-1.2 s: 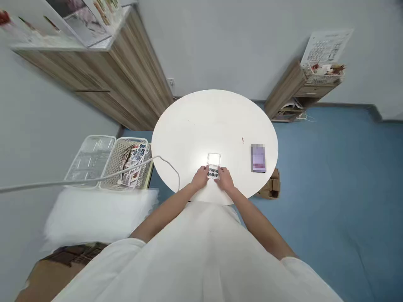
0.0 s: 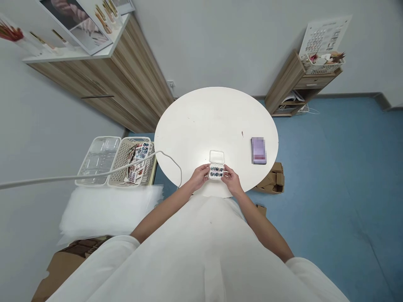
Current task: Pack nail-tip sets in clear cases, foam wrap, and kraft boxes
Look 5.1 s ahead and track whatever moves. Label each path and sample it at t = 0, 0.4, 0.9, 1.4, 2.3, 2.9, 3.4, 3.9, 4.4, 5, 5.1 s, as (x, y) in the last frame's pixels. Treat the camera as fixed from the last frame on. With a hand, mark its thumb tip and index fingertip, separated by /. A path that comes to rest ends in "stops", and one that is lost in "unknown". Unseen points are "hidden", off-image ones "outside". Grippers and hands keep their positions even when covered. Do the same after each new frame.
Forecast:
clear plastic case with nail tips: (217, 171) (217, 172) (221, 174) (221, 172) (219, 170) (218, 171) (214, 171) (182, 160) (170, 161) (165, 152) (166, 151)
left hand: (211, 168)/(212, 166) (212, 170)/(213, 168) (214, 172)/(217, 170) (215, 174)/(218, 173) (212, 171)/(216, 172) (214, 176)/(214, 174) (208, 176)/(207, 169) (179, 168)/(178, 161) (167, 168)/(166, 163) (165, 159)/(163, 154) (165, 159)/(163, 154)
right hand: (222, 178)/(223, 165) (224, 174)/(224, 165) (228, 166)/(227, 161) (229, 166)/(227, 162) (226, 175)/(228, 168) (223, 175)/(226, 170) (219, 175)/(223, 170) (185, 166)/(190, 160) (174, 169)/(180, 161) (167, 162)/(174, 154) (168, 162)/(174, 154)

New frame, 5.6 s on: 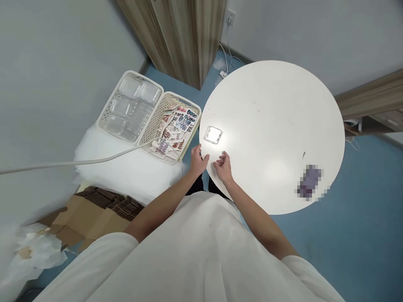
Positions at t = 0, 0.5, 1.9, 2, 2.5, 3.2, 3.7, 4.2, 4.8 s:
white foam wrap sheet: (126, 166) (126, 166) (130, 164) (129, 163) (130, 163) (132, 164) (132, 168) (158, 168) (231, 175)
left hand: (208, 155)/(202, 144) (206, 190)/(203, 184) (150, 181)/(148, 175) (146, 175)/(147, 170) (146, 169)/(150, 169) (134, 174)/(134, 171) (133, 185)/(129, 181) (153, 185)/(143, 178) (218, 183)/(211, 165)
right hand: (215, 163)/(224, 151) (213, 195)/(213, 182) (160, 181)/(160, 169) (157, 176)/(156, 162) (155, 181)/(147, 169) (143, 168)/(141, 159) (146, 175)/(131, 170) (161, 182)/(155, 171) (254, 192)/(259, 178)

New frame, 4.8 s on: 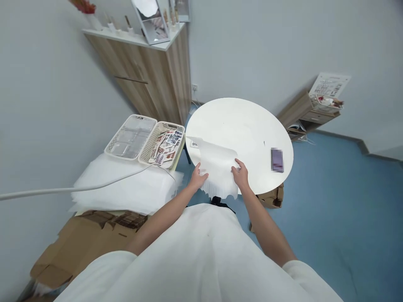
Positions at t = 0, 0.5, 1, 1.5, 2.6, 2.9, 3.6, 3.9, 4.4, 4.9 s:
clear plastic case with nail tips: (195, 144) (195, 144) (195, 144) (195, 144) (195, 144) (196, 144) (225, 157) (236, 164) (236, 167) (235, 168)
white foam wrap sheet: (217, 168) (232, 161) (230, 164) stops
left hand: (207, 174)/(199, 163) (224, 171)/(222, 162) (223, 169)/(221, 159) (226, 176)/(226, 169) (199, 153)/(192, 147) (193, 150)/(189, 144) (219, 163)/(222, 157) (231, 170)/(233, 164) (234, 174)/(234, 167) (231, 182)/(230, 176)
right hand: (234, 167)/(235, 159) (246, 172)/(251, 161) (244, 174)/(249, 164) (243, 174)/(243, 166) (217, 161)/(217, 153) (200, 154)/(203, 147) (227, 165)/(229, 158) (242, 171)/(240, 165) (242, 177)/(241, 171) (237, 179)/(236, 181)

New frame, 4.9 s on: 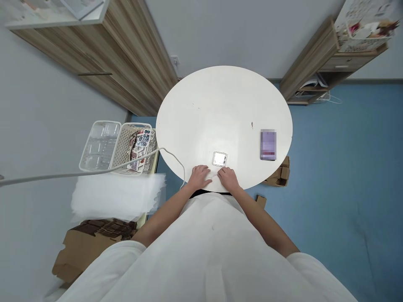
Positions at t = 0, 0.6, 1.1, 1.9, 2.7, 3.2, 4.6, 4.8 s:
left hand: (211, 179)/(210, 172) (202, 172)/(204, 173) (203, 159)/(205, 160) (212, 169)/(215, 160) (209, 176)/(210, 172) (206, 168)/(206, 170) (196, 160)/(194, 155) (201, 163)/(199, 154)
right hand: (219, 174)/(219, 175) (226, 176)/(224, 175) (229, 166)/(228, 168) (219, 170)/(220, 165) (215, 177)/(216, 173) (218, 170)/(218, 165) (230, 169)/(234, 160) (224, 170)/(225, 160)

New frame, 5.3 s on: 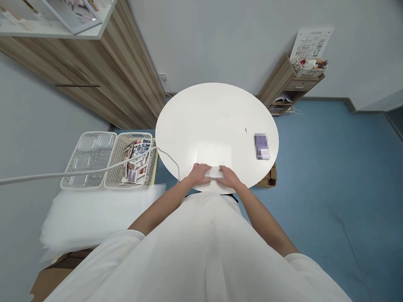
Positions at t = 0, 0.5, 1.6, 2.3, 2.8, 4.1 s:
left hand: (210, 179)/(212, 170) (200, 165)/(198, 169) (214, 175)/(218, 166) (215, 184)/(219, 173) (213, 185)/(220, 176) (215, 177)/(217, 176)
right hand: (219, 180)/(218, 170) (225, 167)/(223, 169) (224, 167)/(227, 164) (223, 172)/(223, 171) (223, 173)/(223, 166) (218, 177)/(214, 168)

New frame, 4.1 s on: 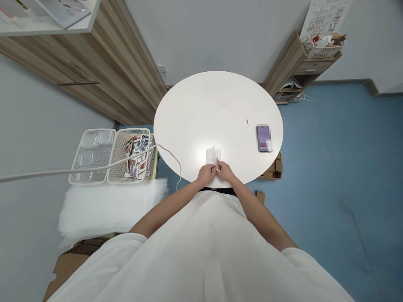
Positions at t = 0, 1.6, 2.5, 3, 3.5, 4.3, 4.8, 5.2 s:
white foam wrap sheet: (213, 159) (214, 166) (214, 161) (214, 161) (188, 152) (167, 139) stops
left hand: (215, 171)/(217, 171) (213, 168)/(214, 169) (211, 167)/(210, 161) (210, 168)/(206, 162) (187, 160)/(184, 155) (168, 149)/(165, 143) (173, 157)/(166, 148) (176, 169)/(175, 164)
right hand: (217, 172)/(214, 163) (218, 173)/(218, 172) (217, 177)/(216, 165) (217, 170)/(218, 162) (193, 162)/(194, 154) (169, 149)/(173, 140) (174, 156)/(180, 146) (187, 164)/(188, 155)

